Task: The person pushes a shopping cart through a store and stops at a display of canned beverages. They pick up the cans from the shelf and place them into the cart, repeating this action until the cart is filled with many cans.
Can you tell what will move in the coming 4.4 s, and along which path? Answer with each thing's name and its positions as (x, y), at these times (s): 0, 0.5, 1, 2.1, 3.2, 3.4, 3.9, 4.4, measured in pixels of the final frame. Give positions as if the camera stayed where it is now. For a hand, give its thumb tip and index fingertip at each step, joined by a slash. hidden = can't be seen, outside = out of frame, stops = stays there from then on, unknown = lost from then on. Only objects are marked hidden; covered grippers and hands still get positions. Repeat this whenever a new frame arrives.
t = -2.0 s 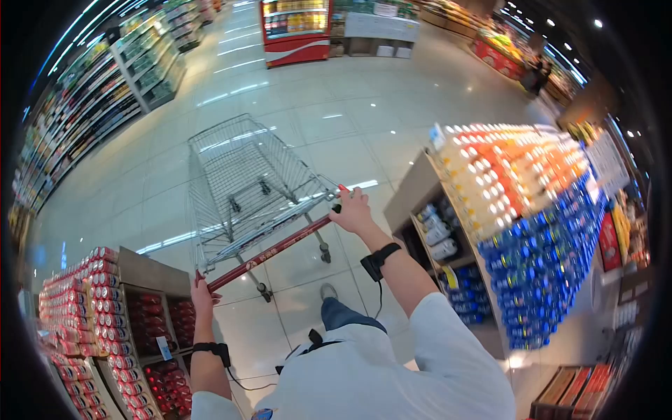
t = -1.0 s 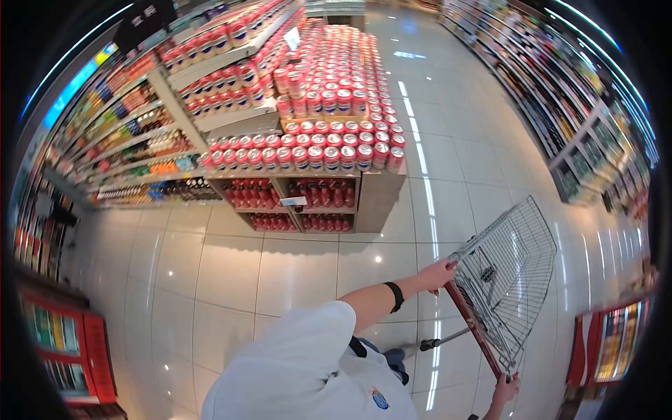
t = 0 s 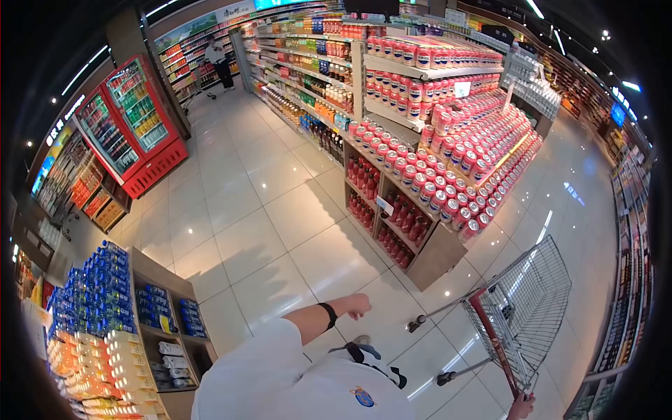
wire shopping cart with red handle: (522, 310) (522, 280) (534, 263) (553, 251) (573, 232) (579, 223) (583, 212) (584, 217)
left hand: (368, 308)/(363, 314) (370, 294)/(366, 298) (385, 308)/(378, 304) (538, 305)/(535, 278) (556, 273)/(558, 253) (553, 253)/(549, 240) (541, 239)/(529, 231) (535, 242)/(528, 234)
right hand: (522, 390)/(530, 396) (541, 360)/(550, 361) (559, 332)/(568, 328) (566, 300)/(565, 306) (585, 280)/(583, 284) (577, 263)/(577, 269) (566, 223)/(569, 226) (580, 249)/(582, 250)

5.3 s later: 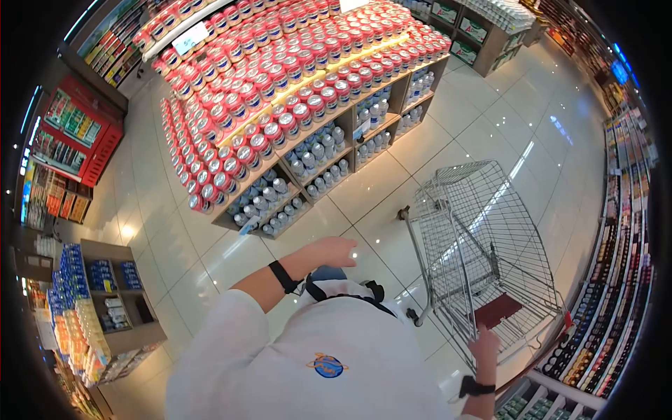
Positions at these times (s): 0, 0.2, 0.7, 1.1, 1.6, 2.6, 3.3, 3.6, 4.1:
wire shopping cart with red handle: (483, 257) (480, 274) (480, 297) (464, 312) (445, 309) (387, 248) (340, 218) (324, 200) (347, 162)
left hand: (353, 266)/(355, 246) (332, 276)/(330, 255) (285, 307)/(278, 293) (255, 293)/(253, 277) (214, 302)/(212, 289) (193, 223)/(186, 204) (192, 210)/(190, 194) (195, 211)/(194, 195) (199, 209)/(193, 192)
right hand: (469, 343)/(480, 331) (430, 280)/(451, 255) (410, 274)/(426, 262) (411, 286)/(423, 272) (379, 279)/(394, 272) (323, 232)/(335, 223) (300, 251)/(309, 242) (267, 226)/(290, 206) (270, 227)/(279, 205)

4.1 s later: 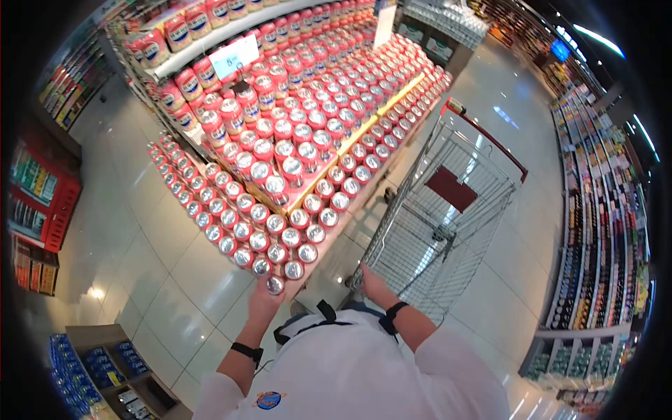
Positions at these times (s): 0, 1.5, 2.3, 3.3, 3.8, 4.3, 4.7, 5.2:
wire shopping cart with red handle: (441, 215) (413, 205) (391, 202) (420, 206) (431, 211) stops
pair of pink Pepsi cans: (274, 283) (282, 275) (288, 270) (284, 274) (290, 270) stops
pair of pink Pepsi cans: (300, 261) (300, 261) (300, 261) (300, 261) (300, 261) (312, 246) (313, 247) (310, 252)
left hand: (285, 292)/(269, 274) (284, 296)/(268, 271) (285, 287)/(274, 265) (285, 290)/(277, 277) (299, 289)/(289, 261) (304, 284)/(290, 255) stops
right hand: (360, 287)/(362, 263) (370, 276)/(361, 256) (376, 267)/(368, 247) (397, 298)/(395, 282) (375, 279)/(380, 263) (319, 267)/(305, 237) (316, 266)/(302, 243) (310, 270)/(302, 245)

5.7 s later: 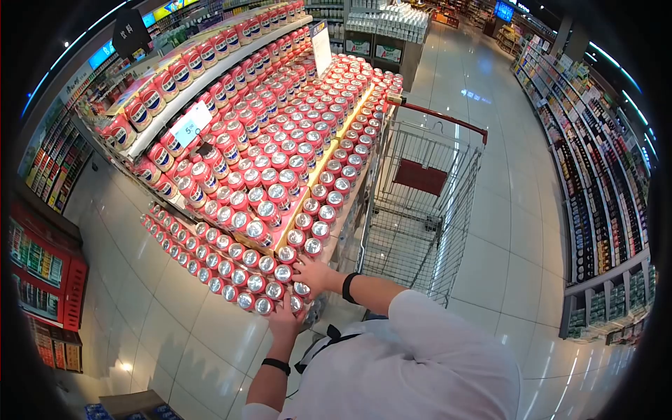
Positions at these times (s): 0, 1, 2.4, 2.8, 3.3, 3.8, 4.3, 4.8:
pair of pink Pepsi cans: (292, 306) (290, 306) (303, 304) (389, 243) (405, 222) (408, 230) (411, 220) (403, 221)
pair of pink Pepsi cans: (303, 281) (309, 278) (374, 267) (420, 248) (424, 229) (426, 229) (430, 220) (427, 220)
left hand: (306, 314)/(287, 293) (300, 315)/(283, 294) (311, 318)/(299, 293) (393, 256)/(389, 232) (409, 225)/(406, 211) (411, 228)/(409, 222) (412, 217)/(404, 208) (414, 249)/(414, 243)
right hand: (312, 298)/(296, 279) (310, 296)/(298, 278) (370, 283)/(366, 260) (420, 254)/(421, 237) (425, 233)/(429, 223) (420, 223)/(427, 223) (426, 215)/(432, 214) (401, 260)/(397, 257)

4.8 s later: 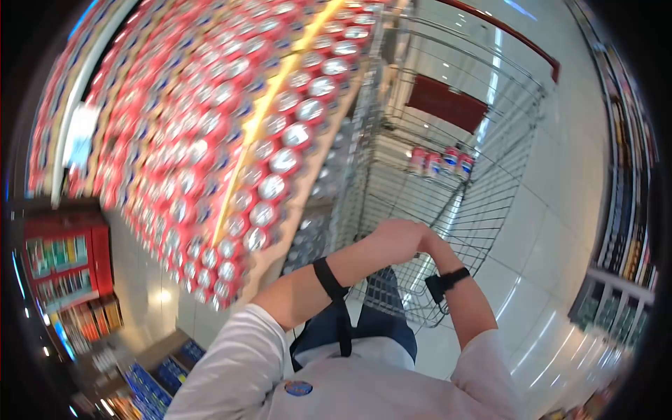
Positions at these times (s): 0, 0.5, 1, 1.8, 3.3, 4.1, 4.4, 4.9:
wire shopping cart with red handle: (436, 173) (386, 225) (376, 242) (425, 218) (456, 226) (449, 223) stops
pair of pink Pepsi cans: (234, 274) (234, 274) (239, 271) (232, 276) (445, 240) (431, 223) (450, 219) (455, 205)
left hand: (408, 251)/(413, 235) (232, 326)/(213, 302) (241, 298)/(213, 278) (243, 292)/(219, 276) (454, 251)/(458, 231) (440, 227)/(436, 210) (459, 224)/(458, 207) (459, 222)/(464, 207)
right hand: (397, 243)/(393, 235) (360, 309)/(368, 289) (398, 325)/(416, 310) (453, 291)/(475, 286) (439, 329)/(452, 319) stops

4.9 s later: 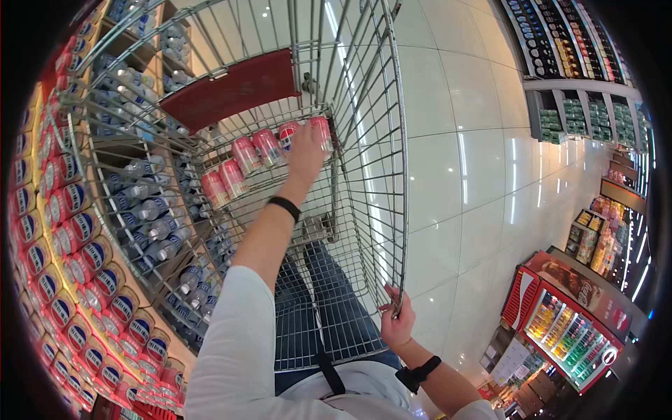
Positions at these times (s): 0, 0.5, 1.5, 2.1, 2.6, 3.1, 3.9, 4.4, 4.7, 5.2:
wire shopping cart with red handle: (278, 184) (267, 203) (253, 248) (268, 242) (272, 257) (270, 249) (275, 238) (268, 191) (267, 189) (263, 196)
pair of pink Pepsi cans: hidden hidden (153, 380) (155, 366) (163, 368) (182, 388) (311, 256) (315, 199) (317, 193) (314, 183)
left hand: (325, 150)/(316, 130) (352, 322)/(335, 288) (173, 384)/(142, 381) (167, 368)/(141, 372) (175, 374)/(146, 369) (197, 396)/(167, 388) (336, 268)/(318, 223) (328, 196)/(325, 170) (335, 192)/(330, 173) (337, 182)/(322, 167)
right hand: (391, 306)/(393, 287) (390, 302)/(393, 279) (379, 328)/(413, 312) (395, 330)/(422, 313) (384, 313)/(408, 288) (382, 304)/(399, 286) (384, 312)/(396, 293) (374, 319)/(385, 300) (369, 324)/(380, 308) (371, 323)/(377, 307)

